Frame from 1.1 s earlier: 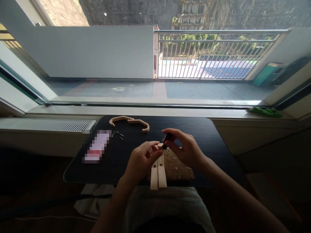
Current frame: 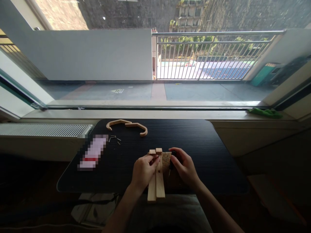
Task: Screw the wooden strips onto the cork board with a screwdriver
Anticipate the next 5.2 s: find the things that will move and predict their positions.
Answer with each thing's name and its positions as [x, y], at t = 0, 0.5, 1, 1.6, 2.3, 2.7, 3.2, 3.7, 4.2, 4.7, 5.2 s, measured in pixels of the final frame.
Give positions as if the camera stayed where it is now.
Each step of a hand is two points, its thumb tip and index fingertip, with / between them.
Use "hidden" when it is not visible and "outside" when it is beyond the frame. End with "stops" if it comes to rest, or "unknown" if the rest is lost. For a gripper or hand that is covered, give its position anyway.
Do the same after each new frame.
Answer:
black-handled screwdriver: [171, 163] [170, 164] [171, 149] [176, 145] [165, 152] [166, 152] [179, 145] [167, 148] [158, 150] stops
left hand: [158, 158]/[159, 158] [158, 160]/[161, 159] [157, 160]/[161, 161] [157, 161]/[161, 161] [158, 161]/[161, 164] [158, 161]/[162, 164] [158, 162]/[162, 162] [158, 162]/[163, 162] [157, 163]/[161, 165] [156, 163]/[158, 168] [157, 162]/[162, 162]
right hand: [171, 156]/[168, 152] [169, 157]/[167, 152] [172, 148]/[172, 139] [172, 142]/[171, 135] [160, 154]/[157, 151] [162, 153]/[158, 148] [180, 134]/[176, 146] [167, 138]/[165, 149] [158, 141]/[151, 147] [155, 146]/[155, 154] [159, 146]/[157, 155]

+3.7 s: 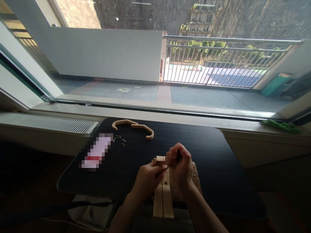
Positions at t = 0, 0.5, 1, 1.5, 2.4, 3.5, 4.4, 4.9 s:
black-handled screwdriver: [178, 157] [169, 159] [167, 163] [169, 162] [167, 165] [169, 162] [166, 163] [167, 164]
left hand: [164, 170]/[169, 170] [163, 170]/[167, 173] [161, 171]/[163, 176] [163, 169]/[168, 170] [161, 170]/[164, 172] [161, 170]/[165, 176] stops
right hand: [179, 146]/[175, 158] [169, 149]/[161, 155] [166, 154]/[165, 163] [170, 155]/[168, 164] [166, 160]/[166, 163] [168, 158]/[165, 164] [165, 159]/[160, 161] [162, 152]/[165, 166]

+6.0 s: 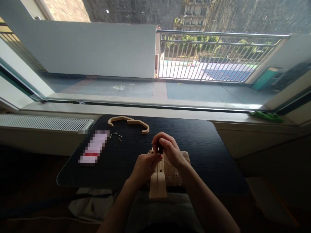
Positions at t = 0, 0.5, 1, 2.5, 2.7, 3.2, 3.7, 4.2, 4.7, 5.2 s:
left hand: [160, 156]/[159, 164] [158, 158]/[158, 167] [158, 158]/[159, 166] [158, 163]/[156, 149] [159, 163]/[157, 149] [160, 163]/[158, 149] [161, 163]/[160, 148] [160, 164]/[160, 152] [160, 164]/[158, 146] [160, 164]/[156, 145]
right hand: [157, 140]/[154, 146] [156, 138]/[157, 155] [155, 138]/[153, 151] [158, 142]/[155, 150] [161, 142]/[160, 150] [160, 143]/[159, 150] [162, 145]/[156, 145] [155, 147]/[155, 154] [156, 143]/[157, 151] [157, 147]/[155, 147]

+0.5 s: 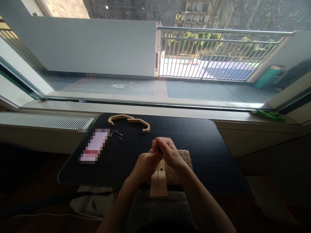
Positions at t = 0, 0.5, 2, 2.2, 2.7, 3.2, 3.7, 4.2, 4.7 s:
left hand: [159, 156]/[158, 165] [159, 157]/[160, 164] [159, 161]/[156, 148] [159, 162]/[157, 147] [160, 161]/[158, 148] [161, 162]/[160, 146] [161, 163]/[161, 150] [161, 162]/[158, 144] [161, 162]/[157, 143]
right hand: [157, 136]/[158, 154] [157, 136]/[154, 150] [159, 141]/[157, 148] [162, 140]/[161, 149] [161, 142]/[160, 148] [163, 144]/[157, 144] [156, 146]/[156, 153] [157, 142]/[158, 149] [158, 145]/[156, 145]

